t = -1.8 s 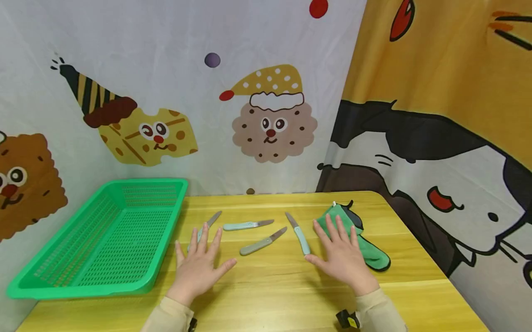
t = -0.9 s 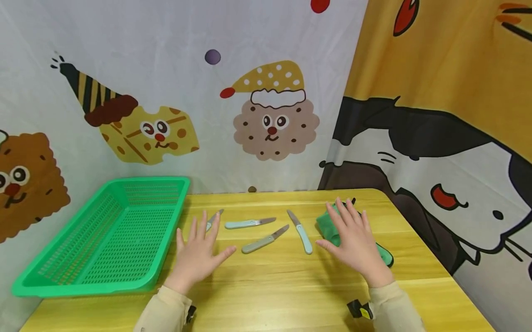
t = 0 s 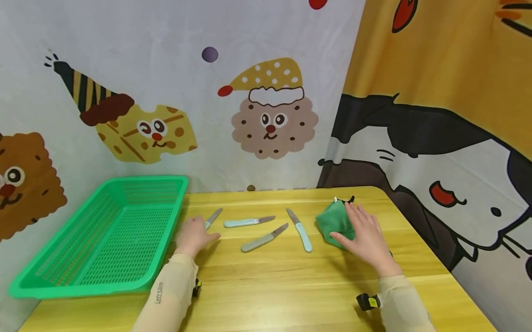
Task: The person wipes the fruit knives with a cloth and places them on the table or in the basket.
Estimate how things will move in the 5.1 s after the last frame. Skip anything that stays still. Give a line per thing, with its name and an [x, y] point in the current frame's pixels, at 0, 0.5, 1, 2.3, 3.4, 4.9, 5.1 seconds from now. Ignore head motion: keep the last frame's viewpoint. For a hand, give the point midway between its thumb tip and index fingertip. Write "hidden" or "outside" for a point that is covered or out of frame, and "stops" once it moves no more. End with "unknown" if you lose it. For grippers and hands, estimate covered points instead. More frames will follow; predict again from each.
light blue fruit knife: [207, 225] [206, 225] [206, 224] [220, 210] [235, 215] [240, 209] [243, 210]
green cloth: [338, 224] [338, 224] [338, 224] [338, 224] [344, 230] [341, 213] [330, 220]
left hand: [211, 233] [203, 237] [198, 238] [217, 223] [234, 230] [237, 228] [240, 229]
right hand: [341, 220] [350, 216] [357, 207] [344, 207] [336, 219] [367, 179] [355, 188]

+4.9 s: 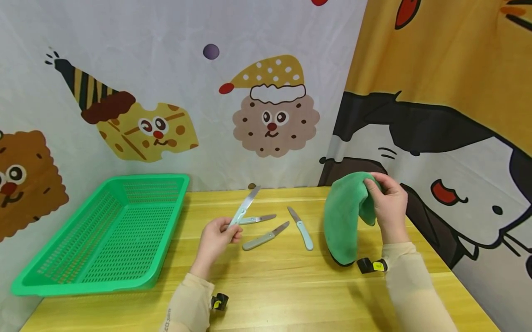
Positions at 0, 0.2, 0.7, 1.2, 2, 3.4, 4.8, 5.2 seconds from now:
light blue fruit knife: [244, 207] [246, 208] [253, 209] [257, 211] [264, 221] [263, 214] stops
green cloth: [347, 211] [336, 219] [305, 231] [275, 253] [270, 255] [270, 257] [284, 241] [281, 243]
left hand: [239, 226] [242, 227] [249, 226] [252, 227] [261, 233] [258, 229] stops
right hand: [369, 177] [357, 186] [320, 199] [290, 212] [281, 210] [278, 212] [307, 200] [301, 203]

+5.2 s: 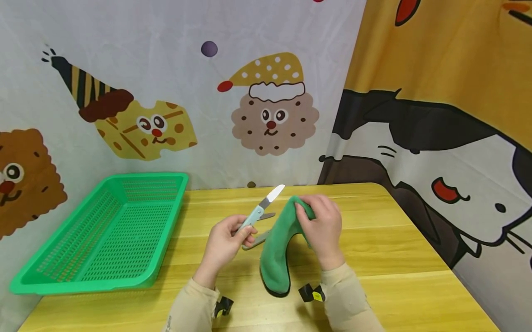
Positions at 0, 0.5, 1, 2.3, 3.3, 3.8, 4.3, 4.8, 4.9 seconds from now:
light blue fruit knife: [259, 209] [263, 215] [265, 220] [252, 202] [265, 224] [267, 223] [269, 222] [261, 216] [260, 215]
green cloth: [280, 242] [266, 255] [267, 256] [279, 242] [265, 261] [277, 258] [282, 253] [290, 243] [286, 246]
left hand: [254, 227] [260, 228] [264, 230] [240, 214] [255, 226] [253, 226] [253, 226] [245, 223] [244, 222]
right hand: [300, 201] [277, 212] [280, 210] [301, 200] [274, 216] [291, 209] [300, 205] [305, 200] [301, 202]

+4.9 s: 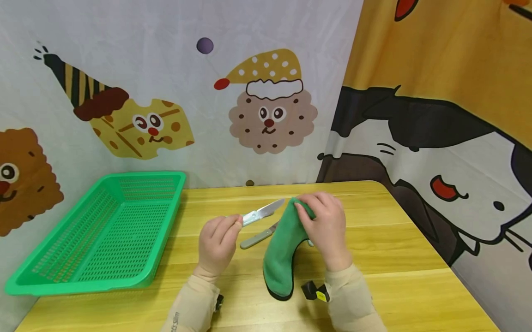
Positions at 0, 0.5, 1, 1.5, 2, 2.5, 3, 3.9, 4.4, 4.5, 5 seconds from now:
light blue fruit knife: [257, 215] [260, 221] [263, 222] [263, 220] [259, 217] [260, 216] [264, 223] [259, 219] [242, 212] [236, 211] [210, 207]
green cloth: [283, 246] [266, 260] [268, 261] [278, 254] [283, 248] [271, 256] [268, 261] [287, 246] [323, 213] [334, 206] [351, 209]
left hand: [241, 222] [249, 226] [251, 227] [249, 226] [243, 222] [245, 221] [254, 227] [240, 223] [223, 221] [217, 220] [196, 217]
right hand: [298, 201] [273, 214] [277, 212] [293, 204] [300, 201] [281, 209] [274, 215] [305, 200] [354, 168] [366, 163] [375, 173]

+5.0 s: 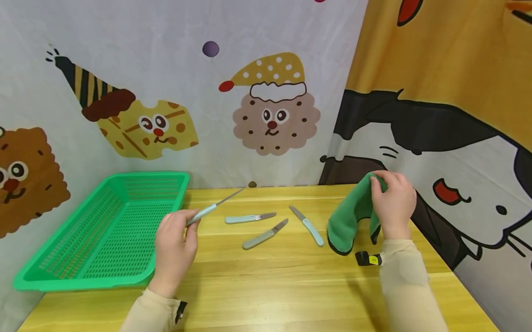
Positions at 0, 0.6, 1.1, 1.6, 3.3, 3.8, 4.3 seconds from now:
light blue fruit knife: [213, 207] [204, 208] [154, 190] [125, 174] hidden hidden [158, 228]
green cloth: [353, 211] [344, 226] stops
left hand: [199, 216] [190, 215] [143, 199] [114, 185] unknown
right hand: [377, 175] [347, 216] [348, 221] stops

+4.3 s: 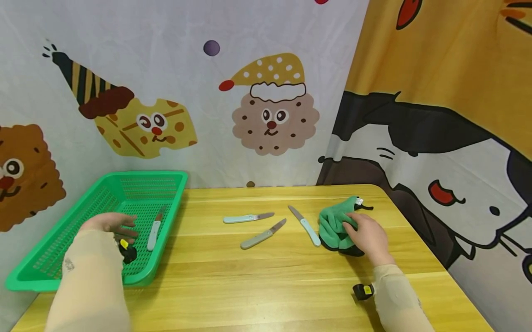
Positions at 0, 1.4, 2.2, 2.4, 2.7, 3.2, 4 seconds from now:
green cloth: [341, 226] [346, 219] [348, 220] [348, 219] [350, 219] [354, 217] [353, 226]
left hand: [135, 221] [182, 170] [234, 200] [236, 205] [237, 208] [239, 208] [244, 209]
right hand: [347, 220] [323, 232] [332, 236] [334, 239] [337, 240] [346, 226] [363, 200]

